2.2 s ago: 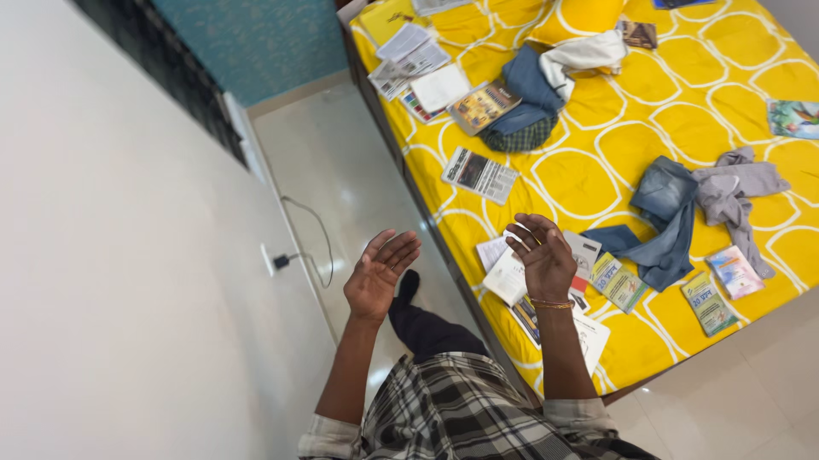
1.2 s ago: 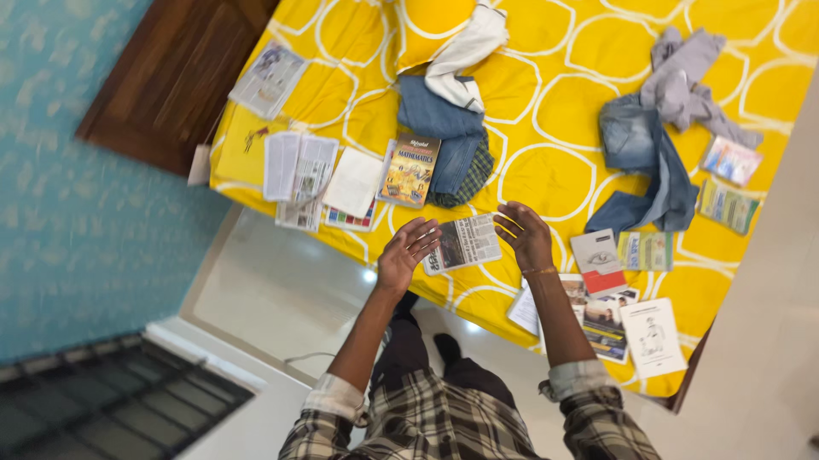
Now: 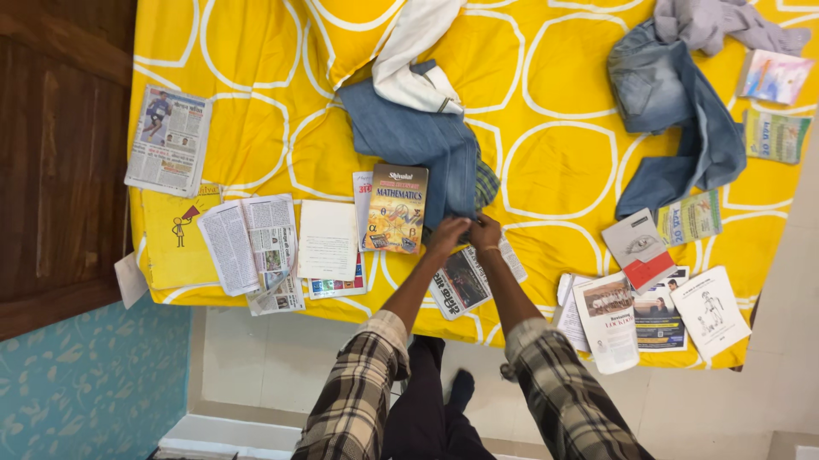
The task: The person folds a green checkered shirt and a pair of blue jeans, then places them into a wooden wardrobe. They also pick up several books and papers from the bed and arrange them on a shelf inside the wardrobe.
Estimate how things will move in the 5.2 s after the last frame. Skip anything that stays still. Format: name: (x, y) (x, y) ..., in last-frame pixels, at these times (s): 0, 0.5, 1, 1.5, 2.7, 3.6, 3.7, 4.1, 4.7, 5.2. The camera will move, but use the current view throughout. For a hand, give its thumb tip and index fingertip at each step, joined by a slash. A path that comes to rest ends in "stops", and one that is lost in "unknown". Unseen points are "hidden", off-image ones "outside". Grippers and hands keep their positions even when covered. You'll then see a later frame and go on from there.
green checkered shirt: (485, 187) (544, 252) (731, 373) (737, 381) (740, 330) outside outside outside outside outside
blue jeans: (420, 143) (453, 182) (490, 230) (475, 224) stops
left hand: (473, 212)/(475, 215) (590, 303)/(593, 290) (720, 374)/(727, 359) (685, 377)/(687, 346) (789, 368)/(774, 351) outside outside outside outside outside
right hand: (466, 212)/(467, 204) (599, 289)/(600, 283) (806, 395)/(802, 402) (732, 420)/(730, 409) (755, 351)/(730, 341) outside outside outside outside outside

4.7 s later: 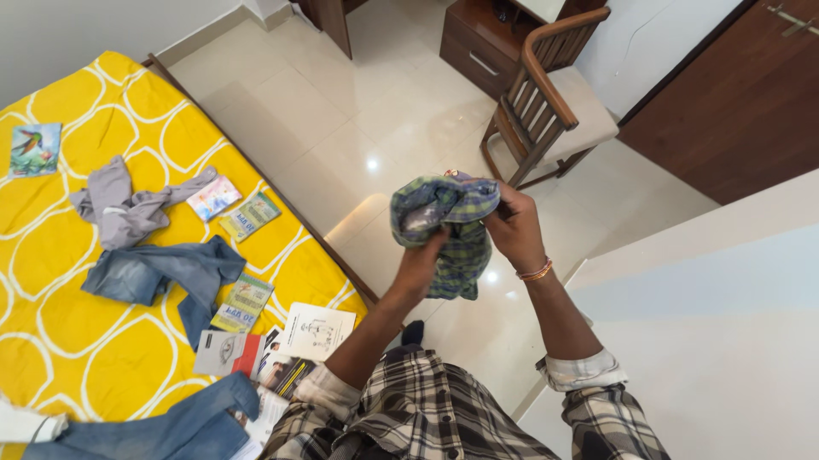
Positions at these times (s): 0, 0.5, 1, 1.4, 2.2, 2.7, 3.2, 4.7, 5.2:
green checkered shirt: (448, 230) (457, 176) (484, 168) (495, 196) (482, 210) (483, 204) (471, 178) (549, 181) (545, 185)
left hand: (444, 229)/(451, 220) (393, 160)/(400, 138) (435, 124)/(440, 108) (406, 134)/(397, 127) (395, 156)/(407, 165) (469, 173)/(476, 170) (462, 174)/(466, 162) (496, 203)/(502, 209) (485, 220)/(481, 213)
right hand: (474, 203)/(468, 187) (529, 134)/(521, 126) (545, 118)/(528, 115) (579, 125)/(568, 122) (564, 127)/(563, 141) (500, 176)/(494, 165) (506, 174)/(510, 132) (591, 137)/(591, 116) (598, 130)/(600, 112)

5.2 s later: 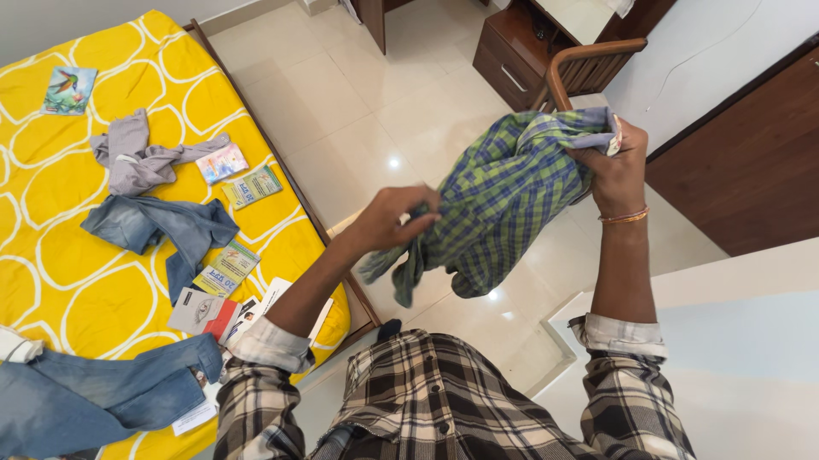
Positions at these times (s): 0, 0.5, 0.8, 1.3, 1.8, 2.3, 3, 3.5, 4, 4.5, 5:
green checkered shirt: (505, 194) (467, 191) (452, 192) (461, 185) (453, 218) (453, 238) (468, 209) (486, 173) (471, 112) (473, 33) outside
left hand: (437, 218)/(435, 210) (427, 184)/(431, 161) (446, 185)/(449, 154) (407, 192)/(451, 224) (426, 216)/(431, 194) (444, 230)/(443, 215) (452, 213)/(425, 168) (471, 206)/(458, 170) (491, 163)/(501, 156) (452, 5)/outside outside
right hand: (565, 147)/(569, 127) (498, 187)/(502, 148) (461, 200)/(473, 145) (476, 165)/(487, 130) (487, 296)/(453, 252) (479, 221)/(477, 189) (513, 254)/(497, 229) (537, 221)/(527, 209) (508, 126)/(490, 126) (498, 42)/(489, 40) outside

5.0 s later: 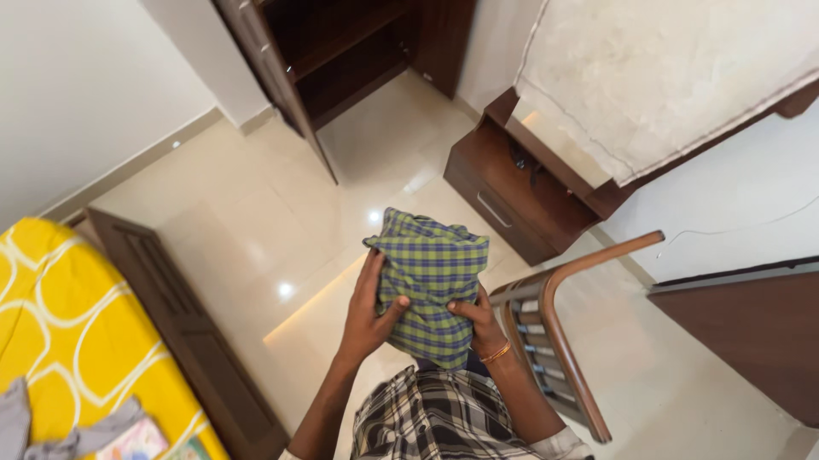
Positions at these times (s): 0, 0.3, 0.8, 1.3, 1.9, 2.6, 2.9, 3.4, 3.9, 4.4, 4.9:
green checkered shirt: (429, 284) (425, 207) (389, 86) outside outside outside outside outside stops
left hand: (407, 296)/(380, 252) (403, 201)/(380, 173) (371, 72)/(358, 62) outside outside outside outside outside outside outside outside
right hand: (452, 303)/(445, 274) (454, 220)/(444, 190) (419, 77)/(410, 85) outside outside outside outside outside outside outside outside

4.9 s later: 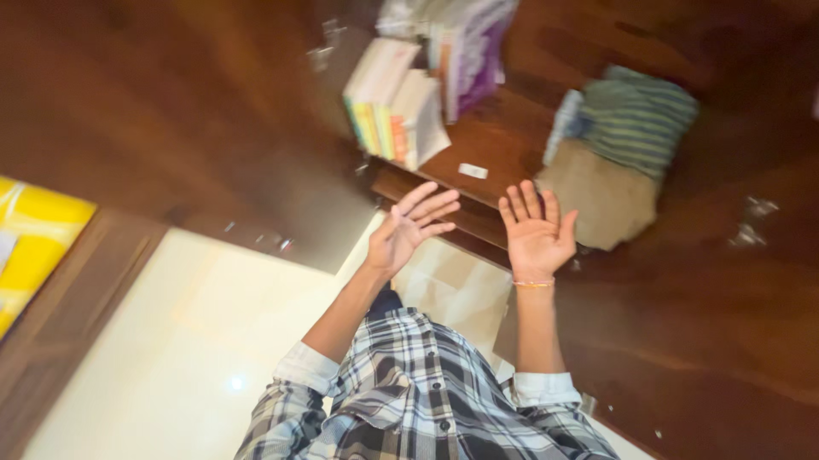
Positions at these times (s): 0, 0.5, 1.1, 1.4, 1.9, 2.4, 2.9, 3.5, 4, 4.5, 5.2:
left hand: (394, 205)/(435, 182) (152, 353)/(204, 294) outside outside outside outside outside outside outside outside outside
right hand: (579, 211)/(549, 193) (360, 230)/(327, 243) outside outside outside outside outside outside outside outside outside

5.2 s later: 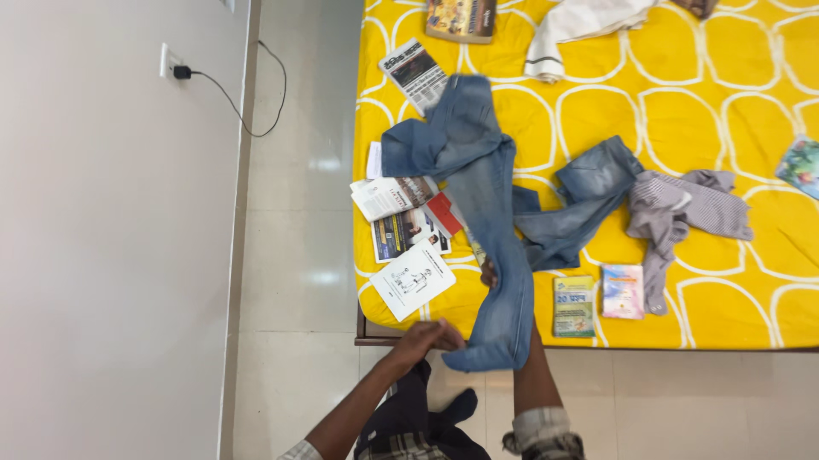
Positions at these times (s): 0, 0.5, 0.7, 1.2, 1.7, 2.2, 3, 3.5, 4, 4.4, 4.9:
blue jeans: (476, 179) (462, 242) (471, 249) (463, 301) (501, 310) (535, 346) (562, 347) (554, 400) (563, 388) (579, 434) (573, 386)
left hand: (442, 319)/(457, 332) (475, 304)/(468, 267) (493, 351)/(495, 306) (483, 448)/(493, 407) (462, 353)/(442, 309) (508, 368)/(521, 348) outside/(627, 456) outside (528, 453)/(527, 423) (508, 380)/(509, 321) (504, 384)/(509, 365)
right hand: (506, 268)/(496, 262) (489, 404)/(481, 391) (547, 380)/(530, 355) (507, 322)/(505, 295) (574, 416)/(552, 399) outside outside outside outside outside outside

